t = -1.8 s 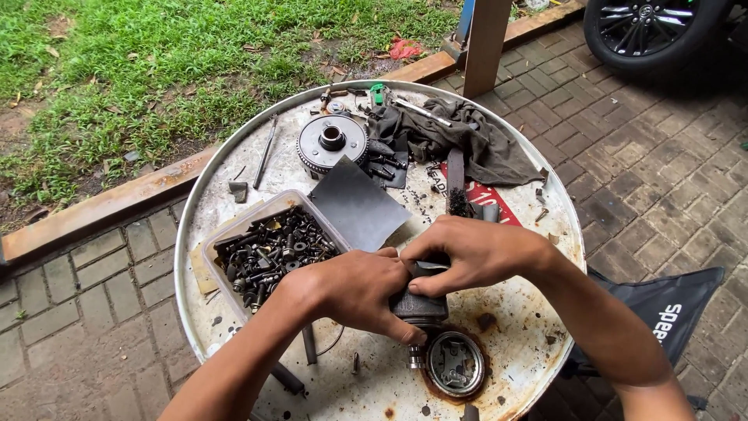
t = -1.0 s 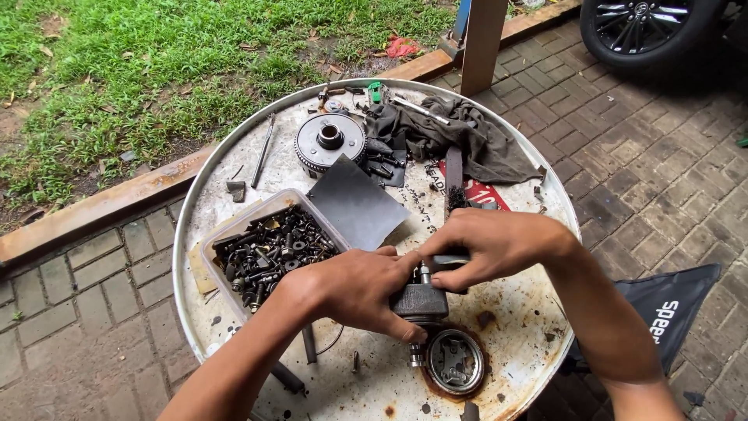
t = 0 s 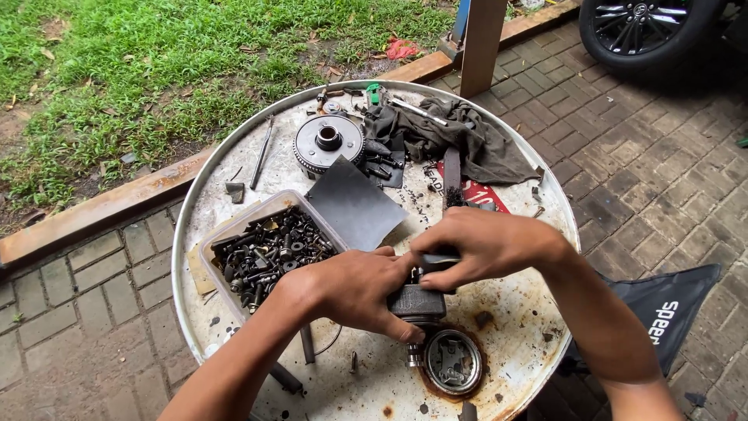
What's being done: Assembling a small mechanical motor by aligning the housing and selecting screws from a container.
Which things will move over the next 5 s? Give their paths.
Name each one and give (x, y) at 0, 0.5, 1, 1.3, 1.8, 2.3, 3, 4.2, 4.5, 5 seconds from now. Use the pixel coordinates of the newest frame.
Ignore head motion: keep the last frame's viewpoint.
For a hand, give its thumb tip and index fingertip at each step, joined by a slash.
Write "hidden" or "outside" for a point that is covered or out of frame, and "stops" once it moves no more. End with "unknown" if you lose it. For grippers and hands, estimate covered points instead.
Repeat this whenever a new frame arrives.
small folded piece of gray sandpaper: (438, 261) (433, 267) (431, 274) (431, 280) (436, 266) (422, 270) (424, 270) (427, 273) (423, 272) (432, 268)
left hand: (418, 348)/(399, 284) (417, 345)/(400, 285) (416, 344)/(399, 285) (421, 342)/(382, 310) (417, 345)/(402, 279) (420, 344)/(388, 307) (419, 343)/(391, 298) (419, 343)/(389, 306) (423, 347)/(383, 310) (422, 343)/(391, 302)
right hand: (417, 283)/(428, 280) (415, 291)/(428, 283) (417, 299)/(426, 288) (410, 302)/(422, 296) (411, 289)/(420, 287) (405, 295)/(413, 286) (408, 296)/(409, 280) (411, 301)/(400, 268) (407, 302)/(397, 267) (415, 298)/(407, 266)

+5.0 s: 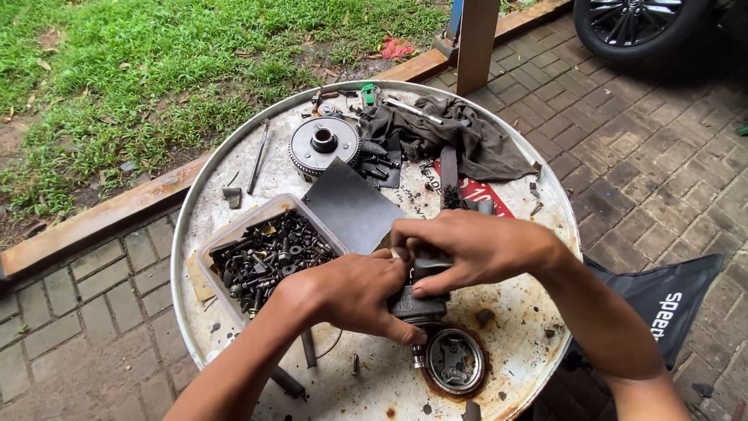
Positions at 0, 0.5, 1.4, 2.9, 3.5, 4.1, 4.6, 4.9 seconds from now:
right hand: (413, 296)/(405, 265) (402, 302)/(396, 268) (410, 303)/(395, 260) (409, 291)/(390, 264) (410, 296)/(389, 264) (412, 297)/(387, 263) (407, 286)/(389, 266) (405, 281)/(389, 258)

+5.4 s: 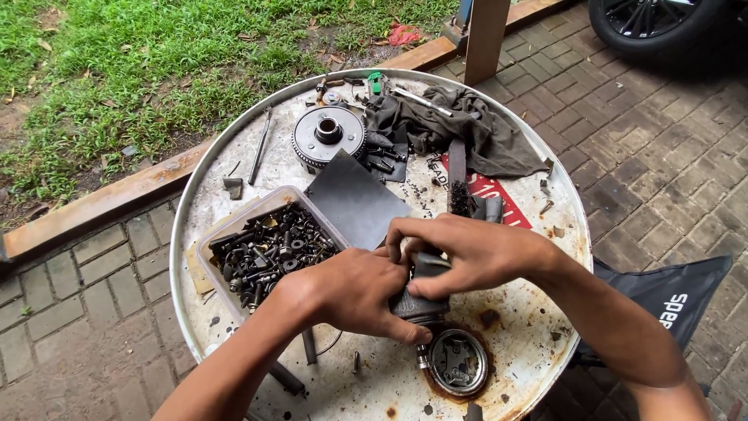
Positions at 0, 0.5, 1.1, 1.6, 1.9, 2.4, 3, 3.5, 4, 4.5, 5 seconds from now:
small folded piece of gray sandpaper: (430, 263) (434, 277) (439, 243) (443, 287) (434, 307) (435, 333) hidden hidden hidden hidden hidden
left hand: (429, 340)/(381, 307) (428, 343)/(381, 309) (432, 350)/(418, 268) (423, 351)/(442, 242) (420, 348)/(408, 286) (418, 350)/(401, 289) (411, 351)/(405, 291) (410, 350)/(412, 300) (412, 348)/(409, 302) (410, 348)/(414, 300) (411, 350)/(420, 302)
right hand: (413, 289)/(393, 265) (415, 315)/(393, 269) (425, 264)/(408, 229) (426, 300)/(428, 282) (454, 319)/(431, 299) (442, 345)/(420, 315) (449, 319)/(431, 301) (443, 313)/(429, 292) (429, 302)/(424, 287) (425, 315)/(424, 293) (431, 330)/(423, 304)

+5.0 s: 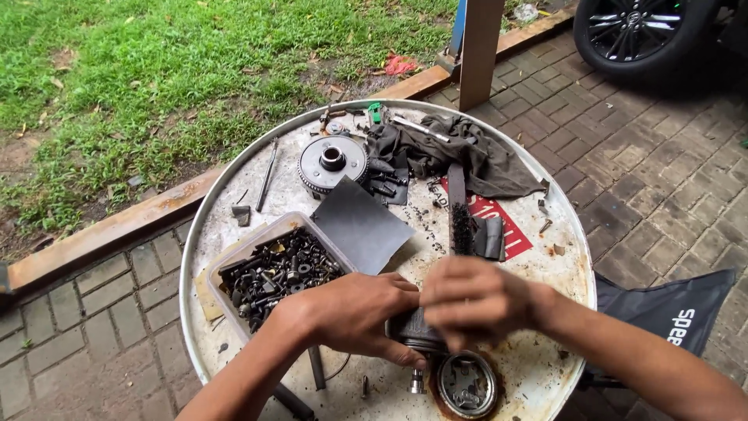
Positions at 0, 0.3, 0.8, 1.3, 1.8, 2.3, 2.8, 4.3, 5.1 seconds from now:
right hand: (439, 350)/(430, 324) (445, 344)/(432, 318) (438, 334)/(433, 314) (450, 342)/(431, 313) (442, 323)/(432, 304) (449, 328)/(436, 312) (449, 334)/(436, 318) (457, 379)/(447, 348) (459, 365)/(447, 337)

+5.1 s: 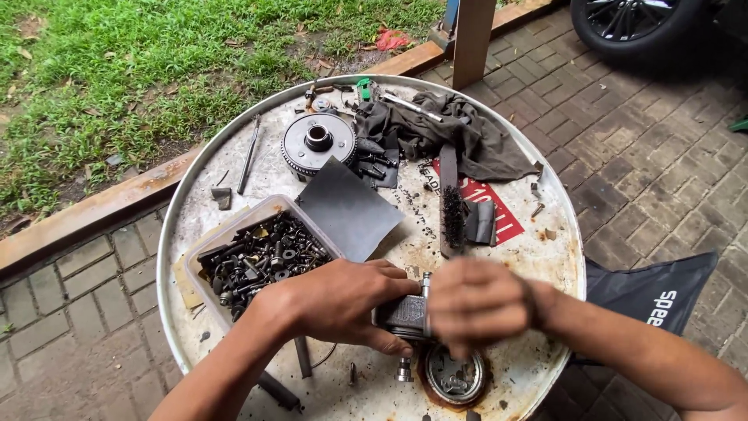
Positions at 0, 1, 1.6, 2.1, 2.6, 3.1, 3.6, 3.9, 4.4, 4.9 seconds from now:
left hand: (406, 358)/(406, 310) (404, 360)/(409, 310) (404, 359)/(404, 310) (404, 359)/(414, 306) (403, 359)/(404, 310) (405, 362)/(421, 302) (403, 361)/(409, 307) (404, 363)/(414, 304) (402, 362)/(418, 298) (403, 362)/(416, 305)
right hand: (447, 356)/(436, 327) (456, 380)/(440, 348) (451, 338)/(437, 313) (455, 344)/(444, 314) (446, 348)/(441, 333) (448, 320)/(440, 315) (452, 355)/(445, 349) (448, 356)/(443, 352) (446, 366)/(443, 363) (437, 349)/(441, 345)

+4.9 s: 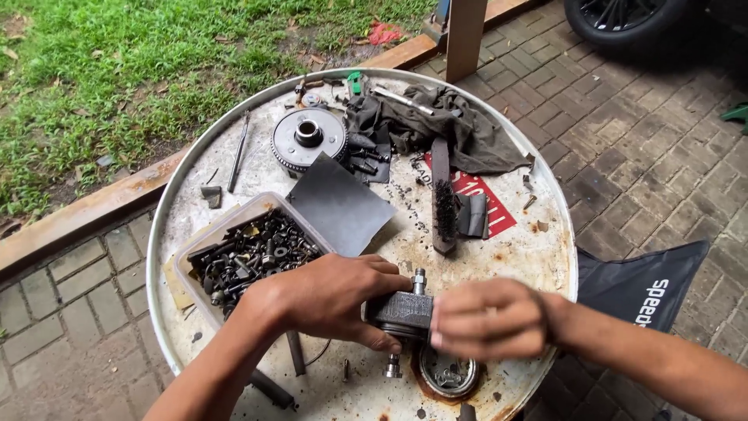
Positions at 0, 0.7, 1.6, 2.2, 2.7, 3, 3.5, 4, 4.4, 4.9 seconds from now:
right hand: (429, 343)/(433, 339) (437, 306)/(435, 302) (433, 351)/(430, 349) (440, 339)/(432, 334) (445, 345)/(435, 332) (447, 327)/(436, 307) (446, 326)/(435, 306) (444, 327)/(433, 309) (434, 357)/(427, 339) (423, 346)/(425, 342)

